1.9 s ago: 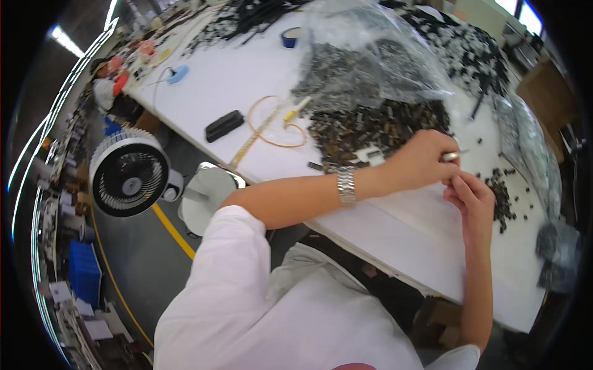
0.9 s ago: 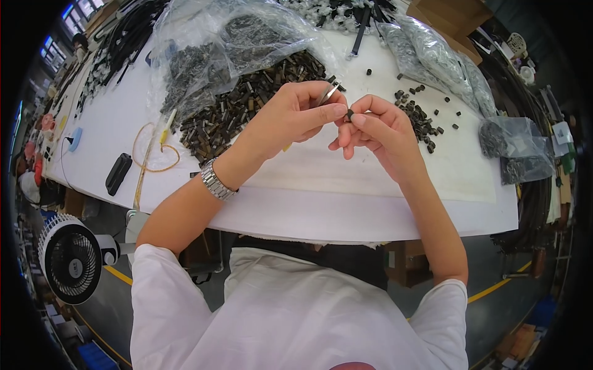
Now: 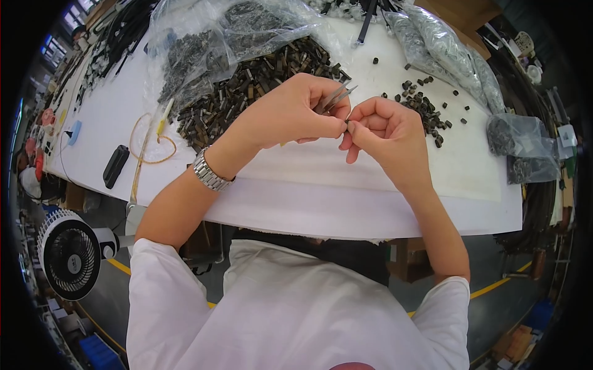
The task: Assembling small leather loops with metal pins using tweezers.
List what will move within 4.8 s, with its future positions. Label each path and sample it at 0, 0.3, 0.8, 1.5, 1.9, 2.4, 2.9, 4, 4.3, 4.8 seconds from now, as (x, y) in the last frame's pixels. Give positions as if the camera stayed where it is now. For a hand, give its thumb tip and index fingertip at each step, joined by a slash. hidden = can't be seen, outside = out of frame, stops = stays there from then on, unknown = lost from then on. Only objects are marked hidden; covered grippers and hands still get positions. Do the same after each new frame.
metal tweezers with yellow end: (334, 98) (340, 107) (313, 98) (337, 117) (337, 114) (328, 82) (345, 104) stops
small dark leather loop: (347, 124) (347, 114) (356, 111) (348, 109) (346, 116) (357, 101) (367, 96) (352, 102) (355, 102) (356, 104)
left hand: (344, 131)/(338, 126) (344, 117)/(335, 114) (353, 107)/(355, 108) (342, 114)/(335, 105) (339, 112)/(331, 104) (331, 93)/(328, 99) (341, 110)/(343, 110) (337, 118)/(333, 117) (339, 118)/(329, 119) (340, 116)/(335, 117)
right hand: (353, 126)/(351, 125) (351, 116)/(349, 112) (368, 108)/(362, 97) (350, 116)/(347, 105) (348, 114)/(347, 103) (363, 106)/(359, 105) (370, 101)/(367, 101) (350, 109)/(358, 100) (354, 110)/(361, 103) (355, 110)/(362, 104)

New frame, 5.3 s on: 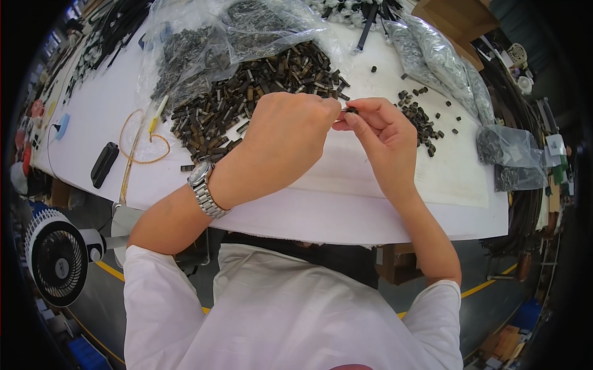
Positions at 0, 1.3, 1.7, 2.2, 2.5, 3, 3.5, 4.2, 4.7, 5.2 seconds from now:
metal tweezers with yellow end: (341, 111) (336, 133) (347, 135) (345, 121) (346, 125) (353, 120) (322, 86) (335, 109) (327, 93) (328, 105)
small dark leather loop: (352, 111) (353, 137) (366, 136) (358, 121) (361, 126) (360, 121) (358, 112) (344, 119) (353, 113) (342, 119)
left hand: (327, 117)/(328, 118) (322, 128)/(317, 133) (342, 142)/(336, 155) (340, 126)/(332, 139) (340, 130)/(335, 142) (348, 120)/(346, 140) (344, 111)/(335, 117) (337, 118)/(329, 115) (341, 115)/(334, 113) (335, 114)/(324, 115)
right hand: (350, 115)/(351, 109) (362, 130)/(351, 128) (378, 132)/(357, 123) (370, 125)/(362, 110) (372, 124)/(360, 117) (377, 122)/(360, 116) (369, 118)/(360, 109) (349, 124)/(342, 118) (359, 119)/(352, 108) (351, 128)/(346, 112)

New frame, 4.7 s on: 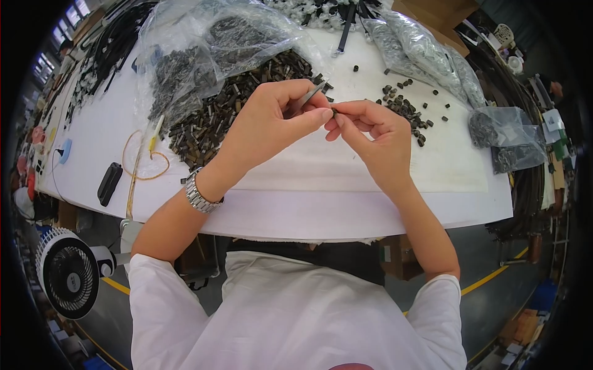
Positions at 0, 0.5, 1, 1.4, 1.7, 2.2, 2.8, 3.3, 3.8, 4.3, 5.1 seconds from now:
metal tweezers with yellow end: (307, 97) (309, 109) (307, 98) (307, 89) (321, 111) (321, 117) (321, 125) (318, 117) (324, 125) (322, 117) (292, 86)
small dark leather loop: (334, 113) (324, 120) (328, 119) (336, 110) (339, 111) (334, 114) (328, 123) (324, 120) (328, 121) (327, 122) hidden
left hand: (322, 116)/(315, 115) (316, 116)/(307, 119) (321, 115)/(317, 115) (316, 101)/(316, 111) (312, 111)/(316, 123) (318, 123)/(322, 133) (317, 129)/(314, 145) (313, 119)/(309, 129) (321, 128)/(316, 145) (321, 118)/(314, 141) (299, 92)/(292, 100)
right hand: (340, 118)/(333, 108) (334, 128)/(327, 113) (337, 122)/(328, 113) (344, 115)/(334, 107) (352, 111)/(340, 108) (349, 113)/(335, 111) (341, 121)/(329, 115) (334, 123)/(328, 123) (330, 128)/(327, 124) (329, 132)/(328, 123) (359, 104)/(360, 85)

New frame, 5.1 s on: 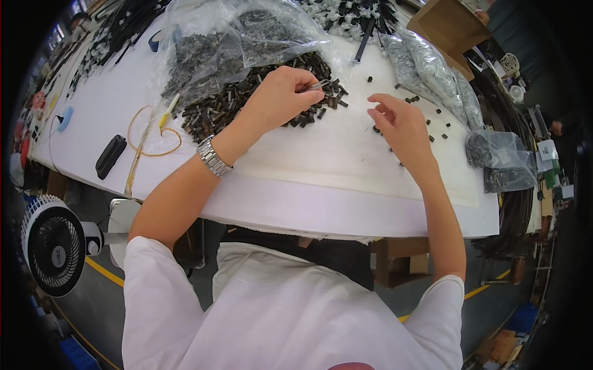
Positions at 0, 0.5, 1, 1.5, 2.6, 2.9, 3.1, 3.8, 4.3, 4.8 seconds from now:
metal tweezers with yellow end: (315, 86) (312, 92) (324, 99) (323, 100) (321, 99) (318, 100) (317, 99) (306, 100) (315, 95) (336, 104)
small dark leather loop: hidden (339, 106) (340, 113) (338, 115) (338, 113) (333, 112) (330, 113) (322, 107) (334, 108) (334, 114)
left hand: (321, 93)/(313, 99) (322, 97)/(317, 99) (333, 109)/(331, 110) (335, 110)/(332, 107) (333, 112)/(337, 105) (329, 112)/(323, 110) (324, 112)/(315, 112) (318, 107)/(308, 104) (329, 108)/(325, 105) (326, 113)/(327, 108)
right hand: (372, 113)/(375, 96) (342, 112)/(344, 107) (345, 116)/(338, 121) (344, 116)/(336, 121) (349, 114)/(342, 117) (341, 115)/(335, 118) (338, 112)/(332, 115) (329, 109)/(326, 111) (344, 109)/(336, 113) (344, 105)/(333, 110)

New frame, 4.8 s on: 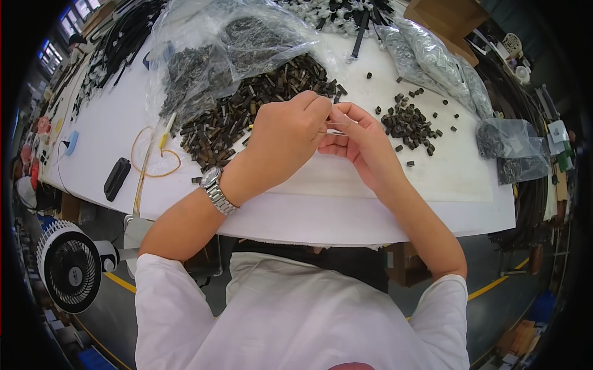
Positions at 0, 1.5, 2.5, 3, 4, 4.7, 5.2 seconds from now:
metal tweezers with yellow end: (330, 108) (306, 104) (314, 99) (294, 101) (301, 91) (322, 104) (329, 116)
small dark leather loop: (329, 119) (338, 129) (329, 105) (338, 110) (332, 111) (345, 105) (343, 109)
left hand: (321, 119)/(320, 114) (335, 128)/(330, 129) (324, 111)/(316, 110) (328, 109)/(335, 103) (327, 110)/(321, 110) (321, 107)/(323, 101) (326, 122)/(317, 128)
right hand: (339, 108)/(329, 114) (342, 128)/(340, 127) (331, 110)/(333, 108) (347, 111)/(343, 103) (336, 116)/(334, 110) (348, 111)/(352, 108) (345, 117)/(352, 113)

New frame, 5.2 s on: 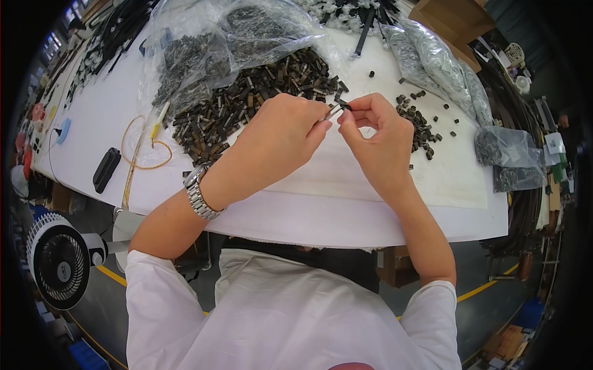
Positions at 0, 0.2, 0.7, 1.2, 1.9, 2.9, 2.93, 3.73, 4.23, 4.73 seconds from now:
metal tweezers with yellow end: (330, 113) (330, 113) (331, 109) (332, 105) (332, 116) (349, 117) (350, 118) (324, 111) (315, 95) (313, 98)
small dark leather loop: (345, 106) (345, 109) (340, 111) (340, 107) (340, 114) (353, 116) (354, 115) (339, 122) (341, 119) (342, 117)
left hand: (327, 120)/(316, 125) (326, 122)/(313, 130) (325, 121)/(317, 124) (325, 125)/(319, 119) (318, 116)/(317, 120) (320, 117)/(343, 108) (319, 118)/(344, 108) (330, 119)/(328, 108) (334, 112)/(333, 117) (336, 106)/(335, 116)
right hand: (346, 115)/(354, 111) (345, 116)/(354, 112) (338, 118)/(347, 109) (342, 116)/(344, 99) (348, 117)/(336, 107) (359, 124)/(350, 108) (360, 123)/(350, 106) (350, 128)/(341, 113) (353, 120)/(341, 112) (342, 127)/(344, 116)

